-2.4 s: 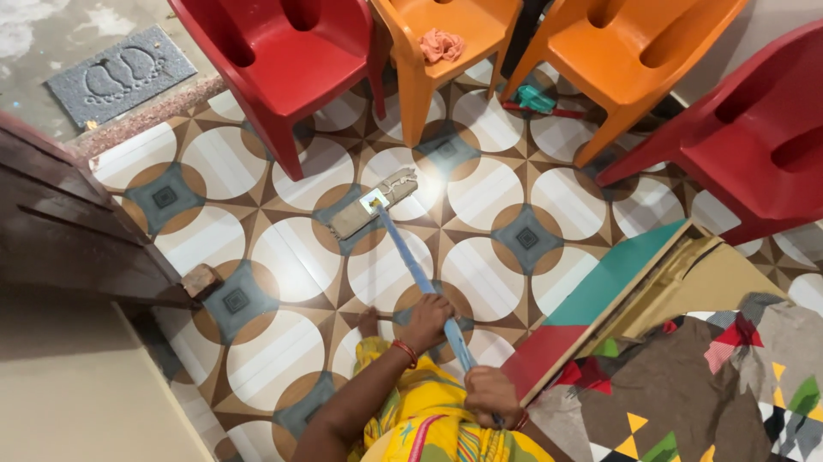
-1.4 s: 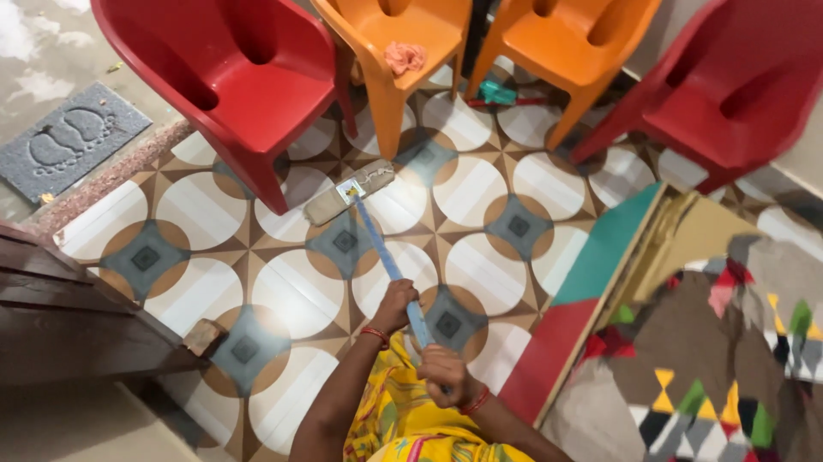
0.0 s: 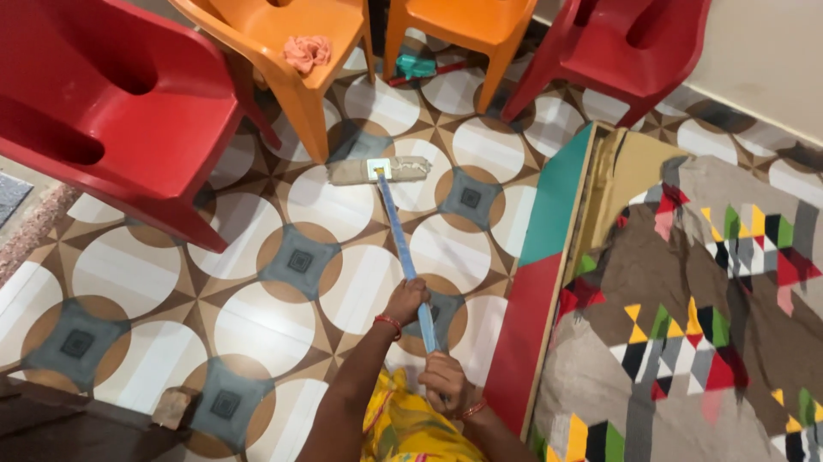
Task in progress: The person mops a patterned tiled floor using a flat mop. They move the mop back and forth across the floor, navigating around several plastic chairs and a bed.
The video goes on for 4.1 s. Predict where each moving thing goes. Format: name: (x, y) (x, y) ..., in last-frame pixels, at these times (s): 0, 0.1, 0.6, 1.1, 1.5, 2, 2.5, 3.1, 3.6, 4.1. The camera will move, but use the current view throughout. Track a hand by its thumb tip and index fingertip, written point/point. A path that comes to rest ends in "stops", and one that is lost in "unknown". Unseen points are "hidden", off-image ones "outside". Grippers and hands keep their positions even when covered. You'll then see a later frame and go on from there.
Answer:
flat mop with blue handle: (397, 232) (401, 236) (478, 342) (479, 298) (469, 207) (489, 249) (547, 336) (533, 240) (532, 273) (524, 346)
left hand: (429, 306)/(427, 300) (434, 310)/(429, 307) (507, 405)/(512, 402) (496, 380)/(499, 373) (472, 259)/(481, 257) (489, 313)/(491, 309) (549, 423)/(541, 412) (532, 315)/(526, 309) (528, 348)/(527, 340) (533, 439)/(541, 437)
right hand: (431, 387)/(425, 382) (439, 391)/(432, 385) outside outside (470, 322)/(469, 318) (492, 385)/(487, 378) outside (540, 376)/(534, 375) (544, 424)/(540, 419) outside

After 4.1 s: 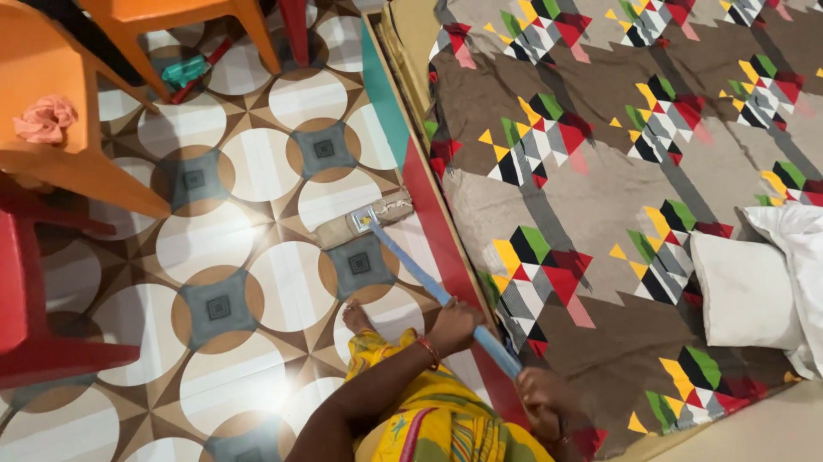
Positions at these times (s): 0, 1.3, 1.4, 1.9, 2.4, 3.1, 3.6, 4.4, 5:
flat mop with blue handle: (413, 268) (387, 222) (399, 238) (401, 248) (342, 173) (379, 238) (381, 254) (314, 223) (383, 283)
left hand: (479, 334)/(483, 327) (436, 279)/(430, 273) (455, 290)/(449, 285) (462, 305)/(460, 297) (379, 231)/(383, 227) (430, 290)/(427, 284) (443, 307)/(441, 298) (354, 280)/(361, 260) (450, 335)/(448, 324)
right hand: (540, 396)/(533, 395) (466, 334)/(460, 333) (498, 350)/(490, 351) (510, 359)/(506, 363) (397, 260)/(391, 261) (462, 346)/(460, 345) (498, 359)/(490, 359) (386, 332)/(379, 329) (516, 397)/(505, 396)

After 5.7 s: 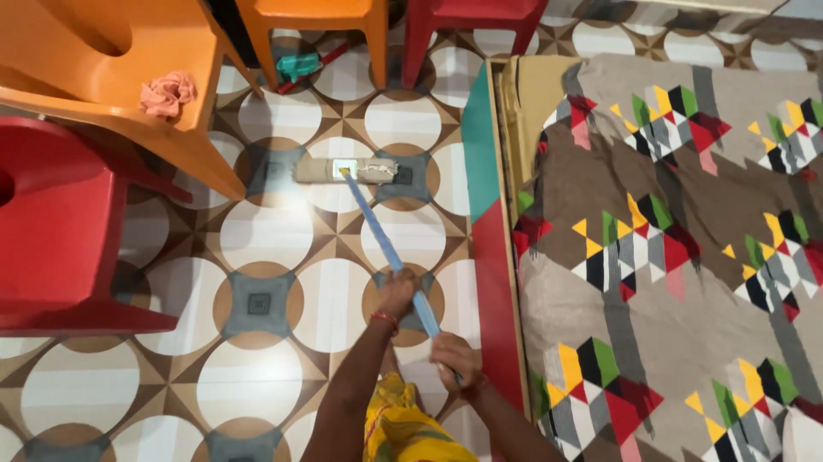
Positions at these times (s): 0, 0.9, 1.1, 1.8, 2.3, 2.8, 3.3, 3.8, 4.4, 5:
flat mop with blue handle: (378, 231) (414, 327) (415, 349) (362, 248) (383, 273) (446, 337) (413, 291) (387, 238) (473, 336) (459, 279)
left hand: (411, 290)/(419, 282) (464, 381)/(460, 375) (468, 405)/(465, 399) (400, 304)/(408, 296) (424, 333)/(430, 325) (487, 401)/(491, 392) (445, 361)/(450, 354) (413, 285)/(420, 280) (492, 382)/(497, 380) (480, 348)/(484, 344)
right hand: (440, 362)/(434, 357) outside outside (432, 383)/(424, 377) (461, 427)/(449, 420) outside (471, 458)/(464, 457) (427, 348)/(422, 349) outside (517, 438)/(510, 437)

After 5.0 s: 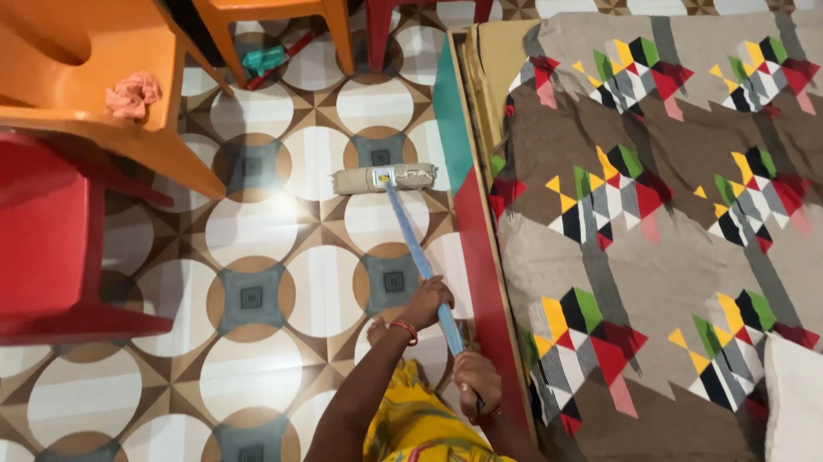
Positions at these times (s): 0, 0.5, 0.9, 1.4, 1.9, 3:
flat mop with blue handle: (410, 240) (406, 192) (430, 250) (436, 255) (427, 179) (450, 266)
left hand: (446, 311)/(448, 306) (437, 243)/(446, 243) (461, 308)/(465, 305) (470, 333)/(478, 328) (466, 247)/(472, 245) (493, 339)/(501, 335)
right hand: (463, 378)/(457, 379) (461, 288)/(456, 290) (493, 380)/(487, 377) (512, 413)/(504, 409) (495, 289)/(491, 288) (563, 418)/(552, 411)

